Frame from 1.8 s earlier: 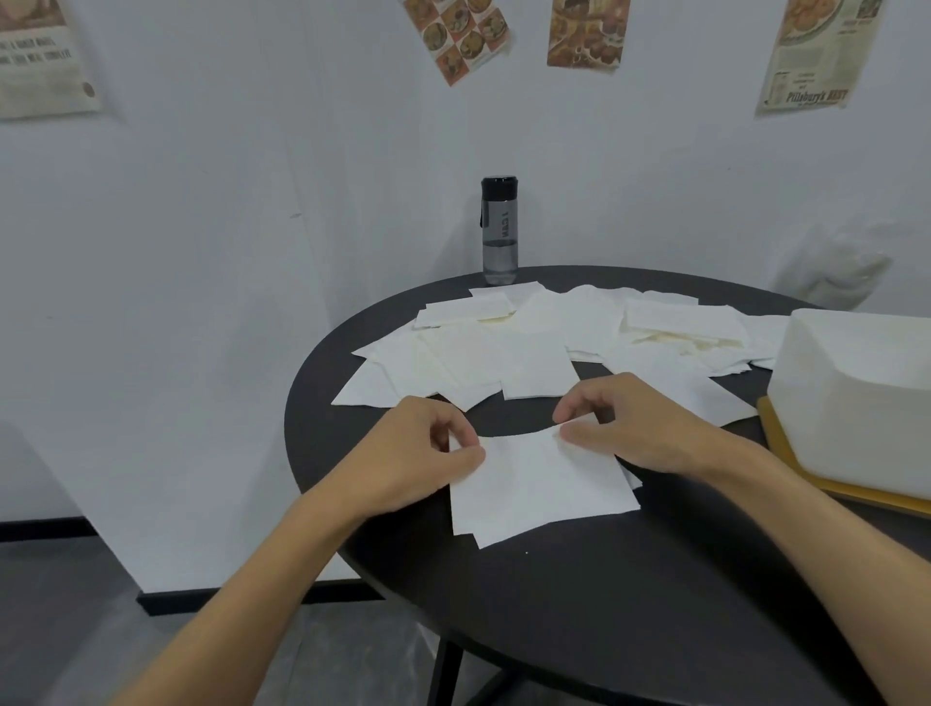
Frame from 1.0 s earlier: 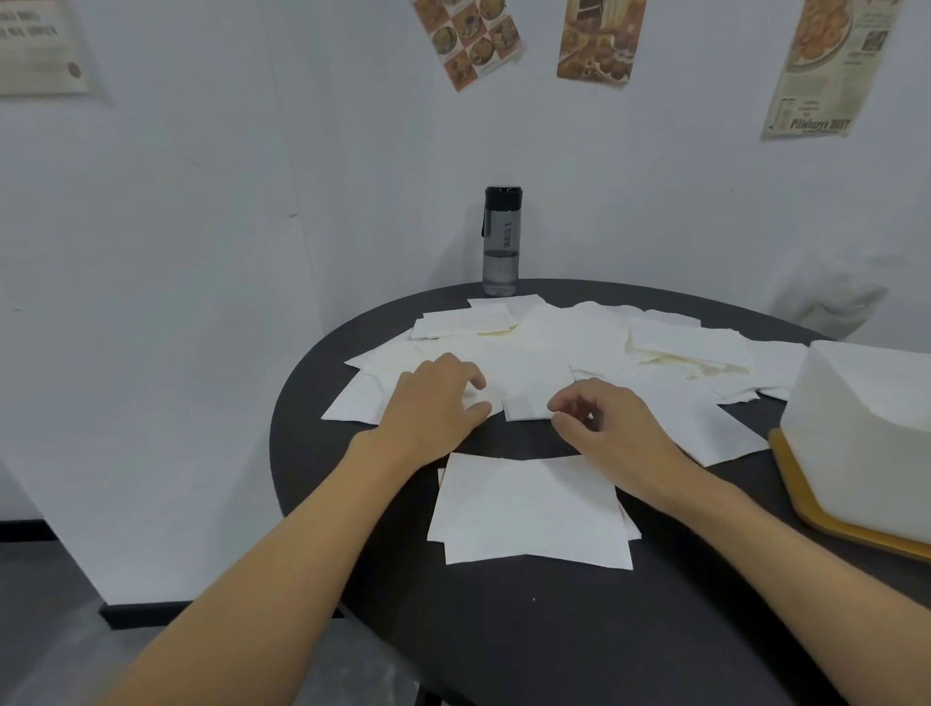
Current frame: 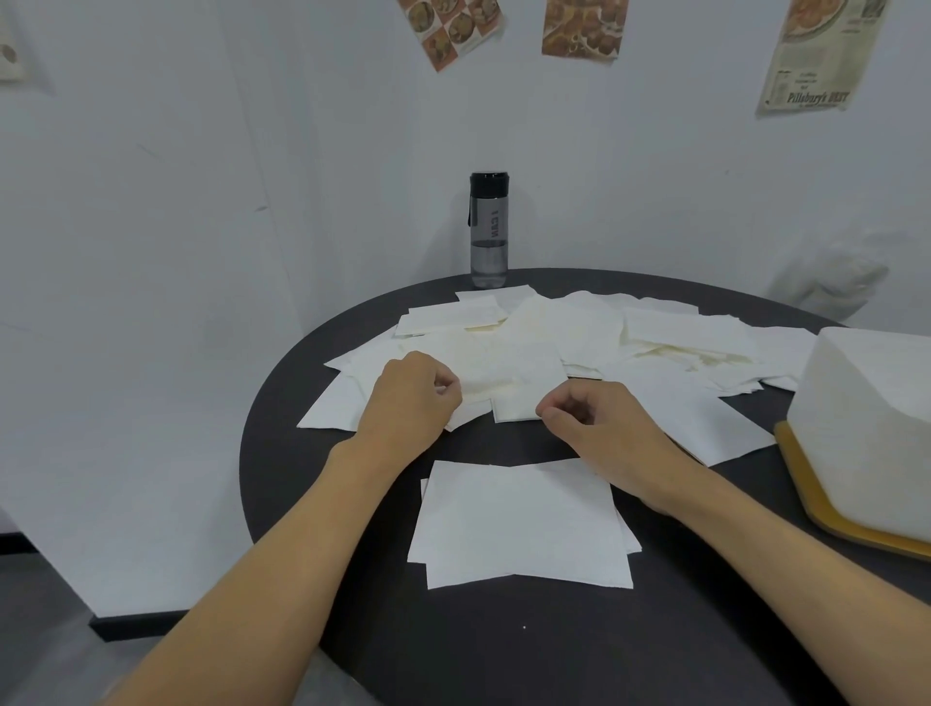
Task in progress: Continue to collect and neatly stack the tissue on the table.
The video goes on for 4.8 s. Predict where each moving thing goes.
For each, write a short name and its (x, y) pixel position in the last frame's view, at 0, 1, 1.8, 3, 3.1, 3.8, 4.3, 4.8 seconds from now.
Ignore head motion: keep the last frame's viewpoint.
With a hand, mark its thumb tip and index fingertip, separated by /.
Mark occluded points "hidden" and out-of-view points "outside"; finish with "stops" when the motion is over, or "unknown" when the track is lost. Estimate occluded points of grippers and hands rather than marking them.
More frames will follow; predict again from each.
white tissue: (487, 364) (537, 354) (514, 472) (510, 519) (510, 519) (510, 519) (510, 519) hidden
white tissue: hidden hidden hidden (441, 379) (447, 381) (480, 369) (526, 387) (509, 500)
left hand: (447, 382)/(456, 395) (488, 353)/(496, 363) (474, 414)/(463, 382) (449, 419)/(450, 422) (448, 411)/(451, 419) (480, 290)/(492, 302) (494, 361)/(496, 339) (469, 438)/(476, 407)
right hand: (548, 408)/(539, 422) (576, 355)/(562, 358) (571, 442)/(556, 434) (540, 477)/(535, 475) (540, 474)/(535, 476) (560, 369)/(587, 322) (595, 364)/(606, 361) (560, 479)/(545, 456)

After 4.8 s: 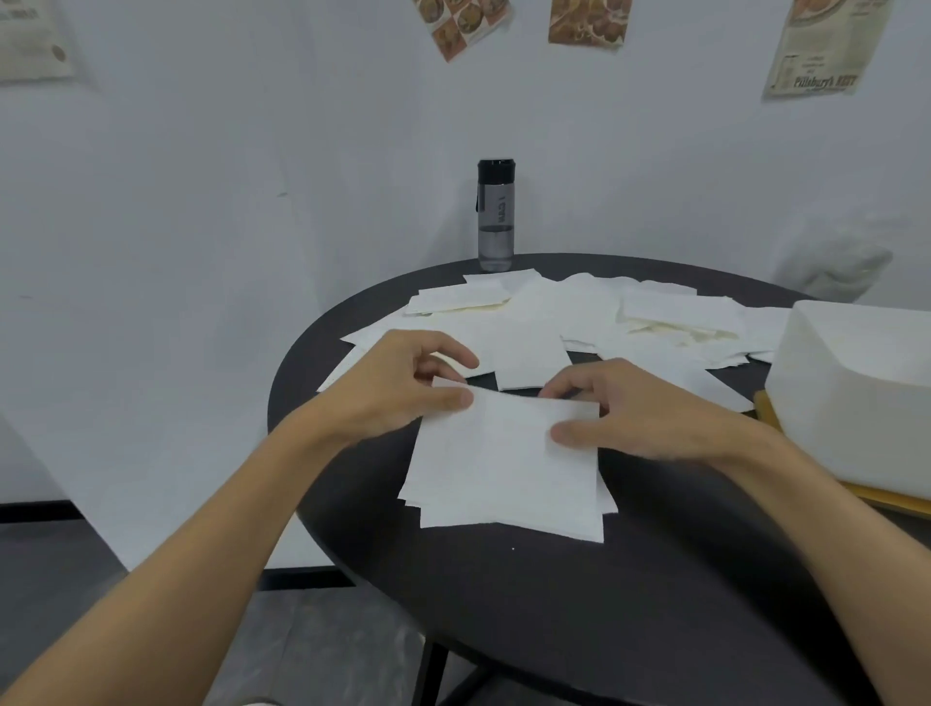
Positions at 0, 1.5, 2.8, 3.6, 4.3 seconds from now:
white tissue: (506, 457) (532, 488) (532, 488) hidden hidden
white tissue: (458, 297) (422, 298) (443, 275) (491, 474) (538, 450)
white tissue: (698, 383) (698, 383) (698, 383) (698, 383) (671, 370)
left hand: (470, 398)/(477, 371) (413, 369)/(419, 349) (399, 298)/(389, 278) (449, 429)/(458, 417) (522, 461)/(541, 431)
right hand: (550, 434)/(537, 414) (423, 316)/(428, 298) (456, 234)/(453, 249) (552, 434)/(554, 429) (625, 344)/(635, 322)

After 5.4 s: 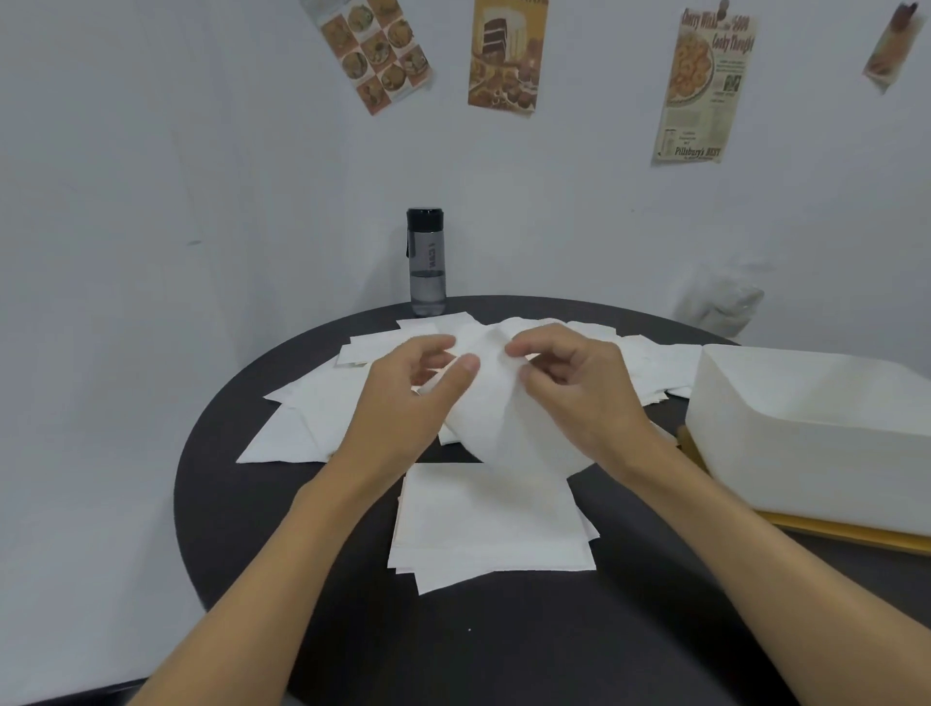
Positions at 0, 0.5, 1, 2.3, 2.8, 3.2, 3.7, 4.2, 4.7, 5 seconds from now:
white tissue: (516, 410) (482, 441) (492, 516) (491, 521) (491, 521) (491, 521) (491, 521) hidden hidden hidden
white tissue: hidden hidden (391, 392) (407, 356) (495, 338) (490, 373) (485, 461) (496, 521) (504, 528) (504, 528)
left hand: (468, 356)/(465, 345) (419, 400)/(401, 365) (430, 480)/(433, 444) (398, 377)/(398, 382) (435, 332)/(447, 336) (441, 351)/(419, 320) (419, 412)/(391, 352) (432, 469)/(446, 430) (468, 431)/(456, 416) (461, 428)/(452, 424)
right hand: (528, 370)/(504, 357) (522, 422)/(516, 400) (531, 500)/(522, 474) (503, 414)/(504, 402) (506, 359)/(526, 333) (529, 372)/(517, 357) (528, 435)/(518, 418) (537, 496)/(527, 473) (517, 428)/(522, 416) (509, 422)/(507, 419)

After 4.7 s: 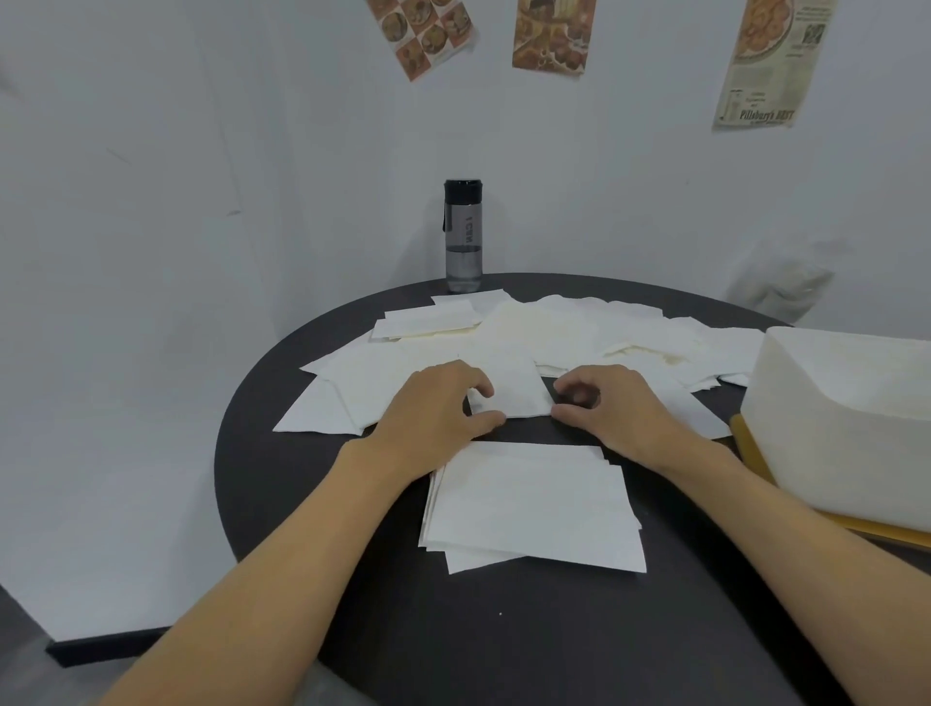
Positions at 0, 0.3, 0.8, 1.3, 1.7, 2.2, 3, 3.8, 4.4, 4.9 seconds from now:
white tissue: (512, 386) (512, 386) (514, 383) (512, 383) (524, 372) (517, 358) (542, 310) (535, 343) (540, 499) (540, 516)
left hand: (503, 410)/(490, 394) (495, 407)/(486, 403) (501, 410)/(491, 398) (505, 405)/(493, 404) (514, 376)/(507, 367) (481, 330)/(489, 330) (473, 310)/(490, 319) (475, 319)/(457, 292) (504, 427)/(503, 386) (492, 420)/(505, 421)
right hand: (554, 409)/(559, 397) (545, 403)/(543, 400) (548, 417)/(537, 399) (552, 407)/(549, 417) (555, 364)/(548, 373) (559, 331)/(543, 316) (579, 315)/(575, 310) (562, 324)/(561, 289) (570, 459)/(561, 439) (562, 435)/(558, 411)

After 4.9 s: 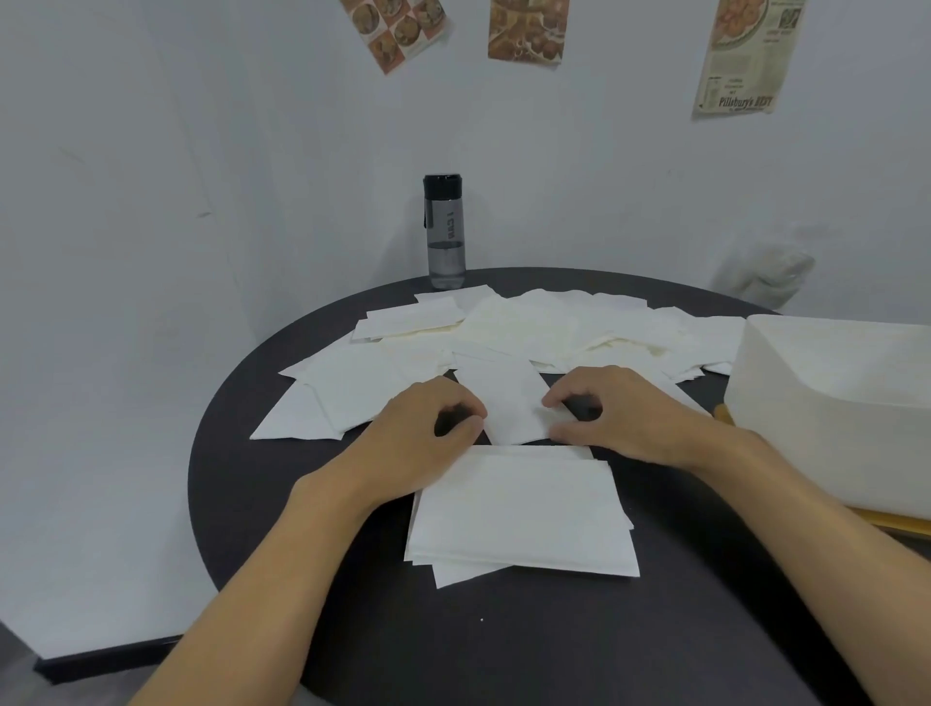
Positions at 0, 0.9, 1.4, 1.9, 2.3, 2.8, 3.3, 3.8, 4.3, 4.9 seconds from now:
white tissue: (352, 378) (352, 378) (352, 378) (340, 361) (366, 342) (510, 306) (516, 361) (523, 495) (521, 511) (491, 527)
left hand: (474, 420)/(487, 421) (496, 431)/(496, 416) (410, 412)/(396, 385) (382, 401)/(376, 404) (367, 334)/(381, 347) (437, 291)/(450, 291) (446, 335)/(431, 295) (478, 434)/(473, 374) (414, 438)/(425, 432) (310, 439)/(308, 426)
right hand: (546, 432)/(541, 407) (558, 407)/(555, 418) (534, 402)/(534, 416) (533, 396)/(533, 415) (540, 382)/(534, 398) (557, 317)/(553, 320) (551, 342)/(552, 313) (561, 458)/(574, 440) (537, 505)/(514, 456) (462, 528)/(438, 456)

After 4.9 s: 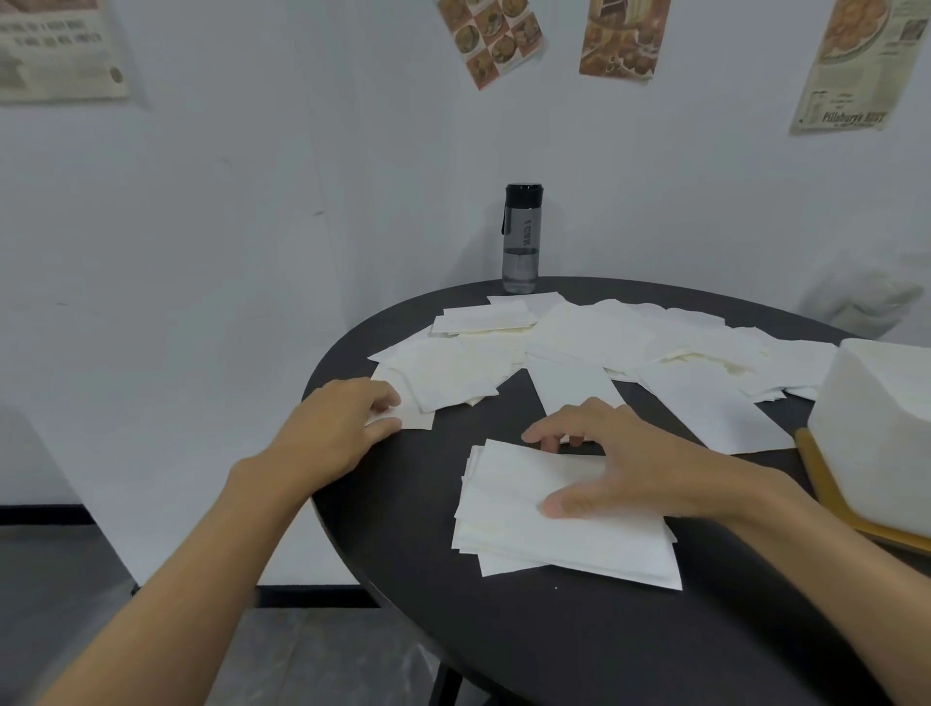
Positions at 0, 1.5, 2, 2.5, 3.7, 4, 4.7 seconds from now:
white tissue: (393, 400) (499, 359) (533, 329) (542, 298) (567, 508) stops
left hand: (399, 416)/(396, 405) (458, 293)/(466, 320) (457, 266)/(473, 293) (475, 270)/(454, 247) (519, 385)/(518, 378) (475, 370)/(468, 357) (470, 369)/(459, 363)
right hand: (538, 507)/(519, 441) (562, 372)/(564, 330) (593, 344)/(582, 352) (607, 343)/(605, 341) (596, 418)/(591, 417) (528, 340)/(525, 336) (467, 326)/(473, 331)

